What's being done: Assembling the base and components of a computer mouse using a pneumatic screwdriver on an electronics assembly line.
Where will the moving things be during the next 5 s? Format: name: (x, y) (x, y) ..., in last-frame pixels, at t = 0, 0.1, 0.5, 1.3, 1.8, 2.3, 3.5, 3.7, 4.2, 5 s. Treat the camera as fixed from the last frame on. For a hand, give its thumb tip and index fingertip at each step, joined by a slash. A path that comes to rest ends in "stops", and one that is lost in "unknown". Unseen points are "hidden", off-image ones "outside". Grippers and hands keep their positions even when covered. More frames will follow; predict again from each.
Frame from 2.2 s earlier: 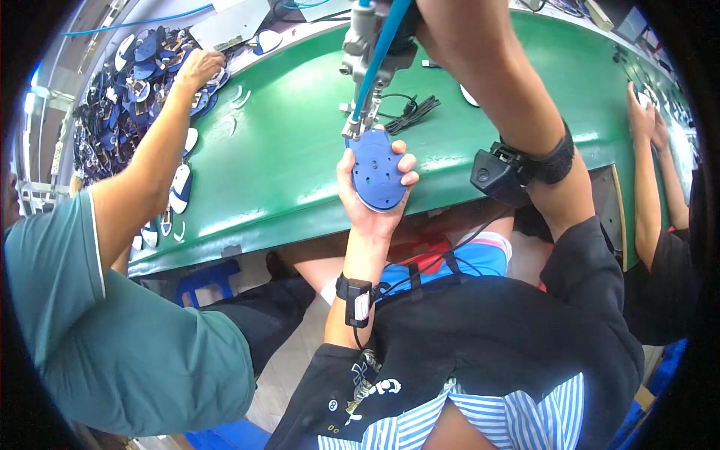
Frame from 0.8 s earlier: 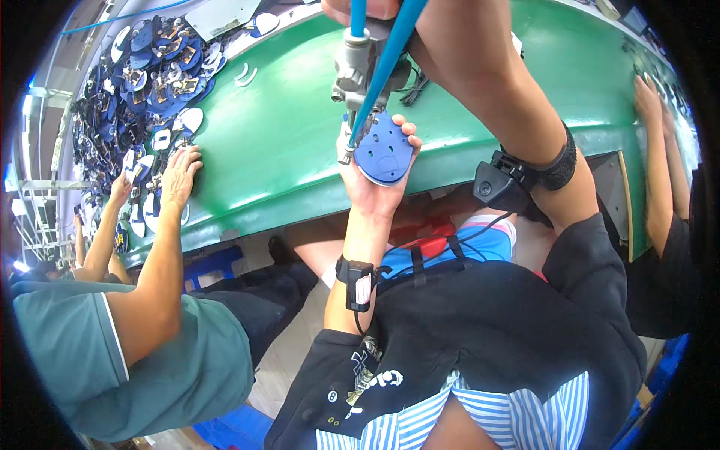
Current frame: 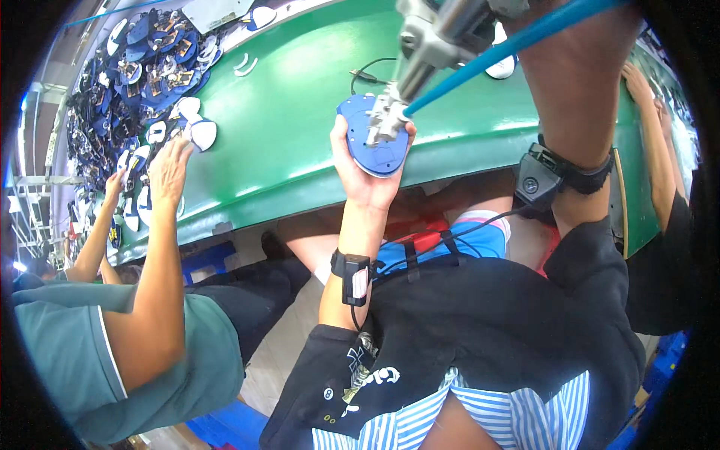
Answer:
green pneumatic screwdriver with blue hoses: (439, 34) (441, 38) (448, 56) (449, 78) (425, 93) (591, 64) outside outside (513, 8) (569, 41)
blue and white wired mouse: (374, 136) (370, 138) (379, 138) (371, 134) (364, 136) (406, 111) hidden hidden (478, 80) (478, 80)
blue and white wired mouse: hidden hidden hidden (206, 175) (206, 175) (206, 175) (206, 175) (206, 175) (187, 107) (122, 131)
left hand: (337, 119)/(372, 98) (331, 120)/(365, 100) (331, 120)/(370, 102) (328, 121)/(373, 101) (323, 122)/(370, 100) (334, 100)/(369, 92) (346, 129)/(334, 140) (347, 133)/(336, 144) (244, 94)/(208, 92) (110, 116)/(117, 117)

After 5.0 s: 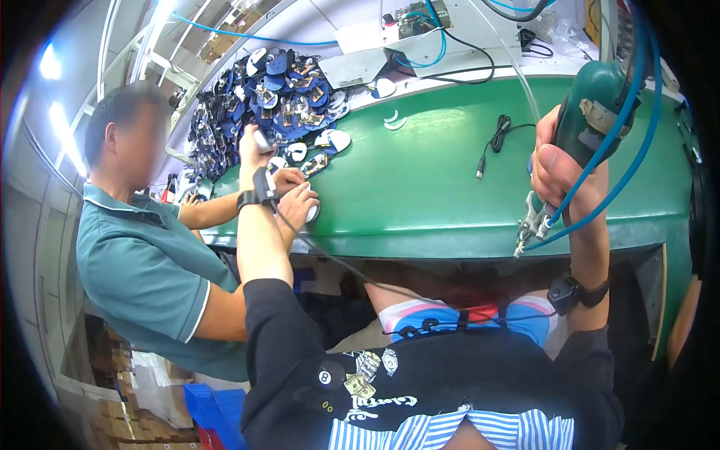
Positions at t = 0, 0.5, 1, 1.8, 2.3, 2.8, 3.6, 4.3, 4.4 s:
green pneumatic screwdriver with blue hoses: (576, 146) (560, 149) (535, 152) (442, 160) (469, 156) (490, 150) (486, 138) (483, 144) (470, 147)
blue and white wired mouse: (261, 141) (261, 110) (426, 228) (430, 234) (437, 227) (452, 214) (450, 214) (443, 213) (433, 215)
left hand: (252, 124)/(258, 128) (242, 103)/(263, 94) (405, 225)/(432, 197) (411, 225)/(446, 209) (417, 214)/(451, 198) (435, 199)/(468, 190) (433, 191)/(466, 190) (433, 188)/(470, 188) (427, 190)/(464, 190)
right hand: (540, 141)/(546, 140) (534, 139)/(535, 129) (524, 106)/(517, 112) (425, 58)/(433, 100) (439, 36)/(437, 59) outside/(438, 16) (461, 24)/(446, 34) outside/(453, 19) (435, 2)/(444, 22)

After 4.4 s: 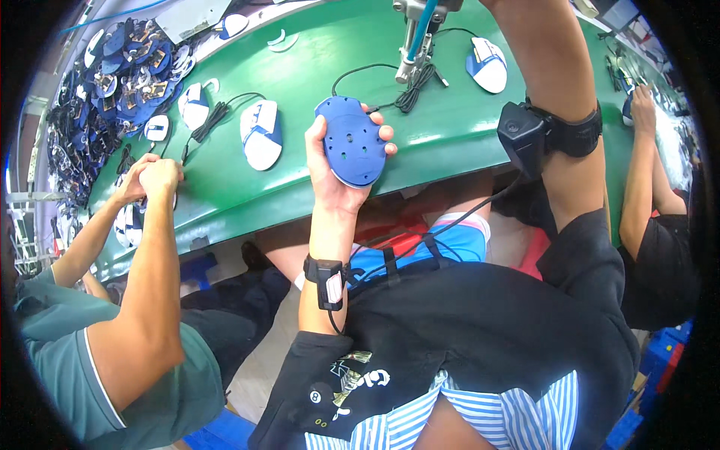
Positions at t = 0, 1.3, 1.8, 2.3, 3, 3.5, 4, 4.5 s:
green pneumatic screwdriver with blue hoses: (422, 20) (406, 17) (402, 18) (392, 26) (375, 39) (398, 24) (399, 37) (431, 33)
blue and white wired mouse: (352, 142) (368, 136) (358, 149) stops
left hand: (327, 111)/(376, 102) (360, 97)/(375, 104) (365, 116)/(364, 99) (333, 114)/(353, 113) (335, 111)/(351, 113) (344, 122)/(335, 105) (343, 135)/(335, 126) (285, 148)/(285, 146)

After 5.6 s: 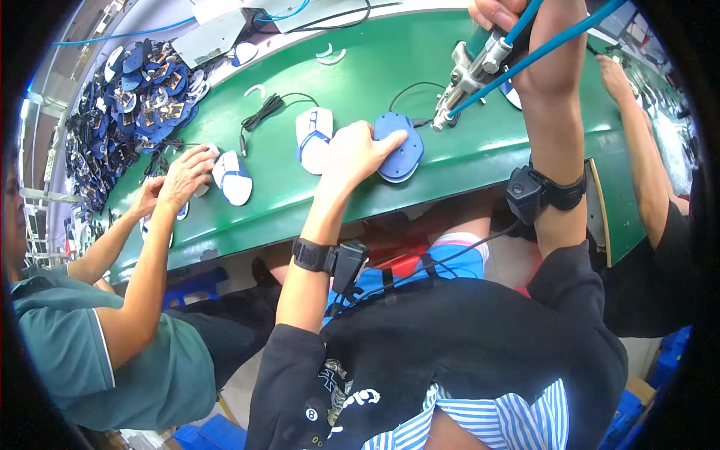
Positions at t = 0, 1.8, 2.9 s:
green pneumatic screwdriver with blue hoses: (489, 54) (377, 73) hidden
blue and white wired mouse: (397, 146) (388, 167) (369, 158)
left hand: (405, 139)/(367, 149) (395, 148)/(393, 135) (356, 134)/(370, 125)

